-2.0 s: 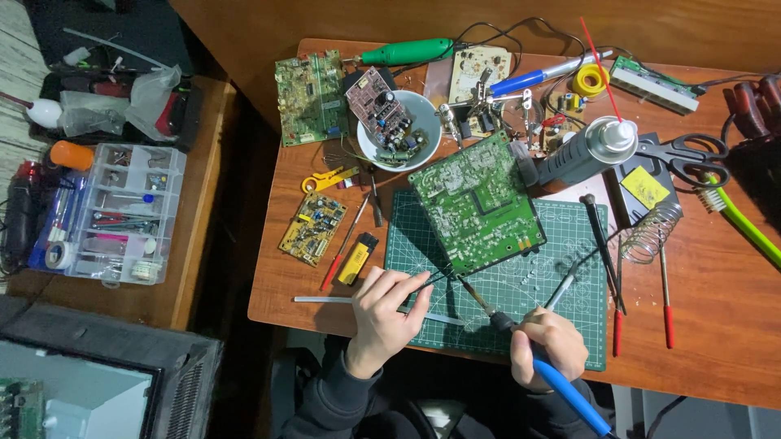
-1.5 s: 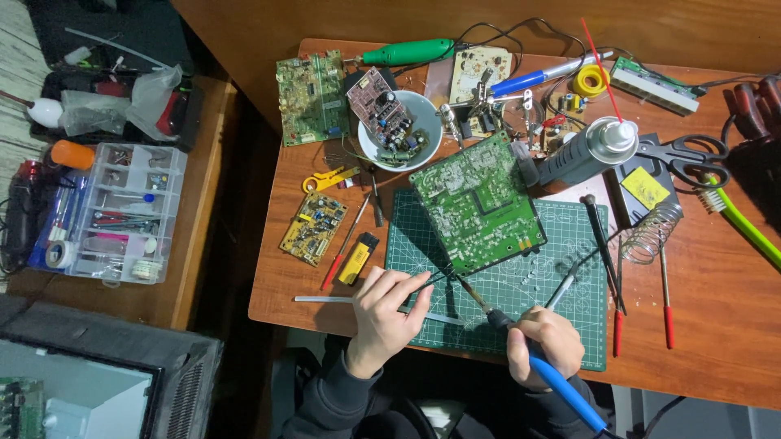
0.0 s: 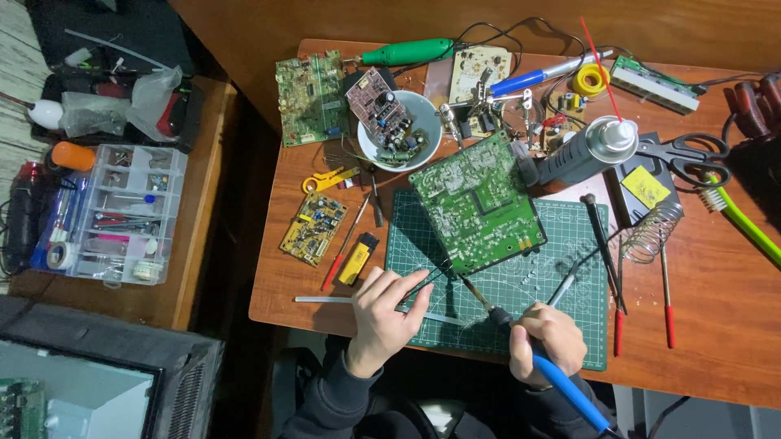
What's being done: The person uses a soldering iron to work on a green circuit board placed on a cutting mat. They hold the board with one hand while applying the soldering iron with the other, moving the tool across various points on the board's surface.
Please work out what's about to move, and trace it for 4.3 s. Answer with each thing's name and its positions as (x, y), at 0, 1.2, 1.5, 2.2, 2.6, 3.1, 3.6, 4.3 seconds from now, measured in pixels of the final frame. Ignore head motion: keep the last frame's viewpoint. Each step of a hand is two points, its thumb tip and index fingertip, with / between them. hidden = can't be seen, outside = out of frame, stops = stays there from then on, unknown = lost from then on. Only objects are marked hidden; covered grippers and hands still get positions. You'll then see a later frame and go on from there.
blue-handled soldering iron: (531, 350) (534, 352) (534, 351) (536, 352) (585, 358) (597, 356) (592, 356) (590, 356)
black tweezers: (419, 284) (420, 285) (422, 284) (423, 284) (433, 321) (478, 328) (487, 329) (473, 330)
left hand: (430, 284)/(427, 272) (430, 285)/(427, 273) (431, 284)/(428, 272) (431, 284)/(428, 273) (462, 316)/(457, 306) (497, 323)/(492, 323) (499, 321)/(493, 327) (484, 331)/(482, 324)
right hand: (519, 324)/(518, 336) (522, 326)/(521, 339) (522, 326)/(521, 338) (526, 327)/(523, 339) (586, 337)/(576, 339) (607, 342)/(588, 339) (599, 341)/(584, 337) (593, 338)/(579, 336)

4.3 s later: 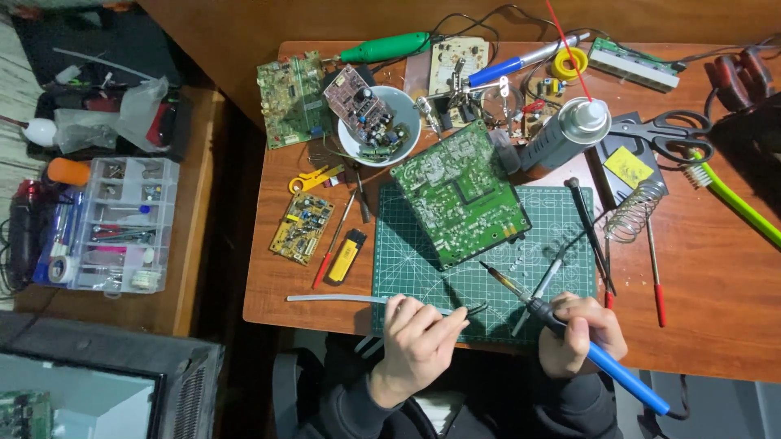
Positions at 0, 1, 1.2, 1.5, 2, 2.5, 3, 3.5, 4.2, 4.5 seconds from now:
black tweezers: (456, 318) (464, 317) (475, 317) stops
left hand: (468, 318)/(465, 312) (478, 316)/(474, 311) (484, 308)/(475, 320) (482, 306)/(476, 318) (479, 305)/(475, 313) (474, 304)/(472, 319) (479, 306)/(476, 316) stops

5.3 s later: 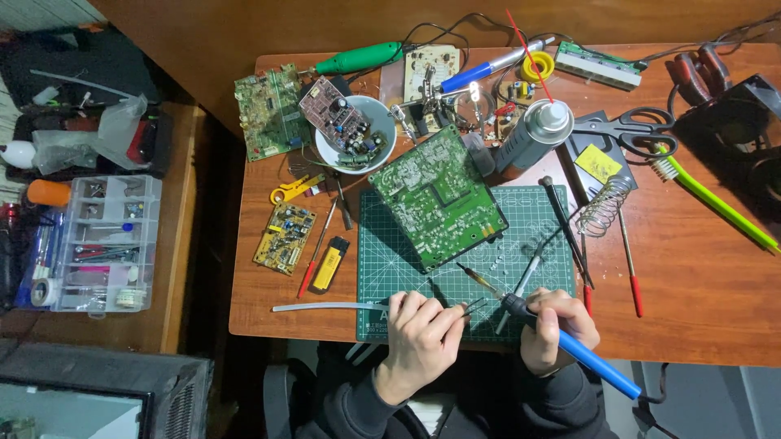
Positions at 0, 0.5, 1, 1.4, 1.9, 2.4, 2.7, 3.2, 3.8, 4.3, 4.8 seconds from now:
blue-handled soldering iron: (547, 328) (549, 327) (539, 327) (537, 327) (538, 328) (514, 327) (505, 329) (500, 331) (497, 331) stops
black tweezers: (456, 316) (453, 314) (399, 296) (418, 312) (421, 312) (391, 296) (390, 291) stops
left hand: (464, 307)/(460, 315) (461, 308)/(459, 307) (412, 296)/(405, 292) (432, 309)/(427, 303) (433, 308)/(430, 304) (402, 289)/(398, 285) stops
right hand: (547, 308)/(538, 313) (547, 308)/(538, 313) (533, 307)/(526, 310) (532, 307)/(525, 309) (533, 306)/(525, 309) (504, 306)/(499, 311) (493, 307)/(490, 315) (486, 310)/(488, 322) (483, 307)/(484, 321) stops

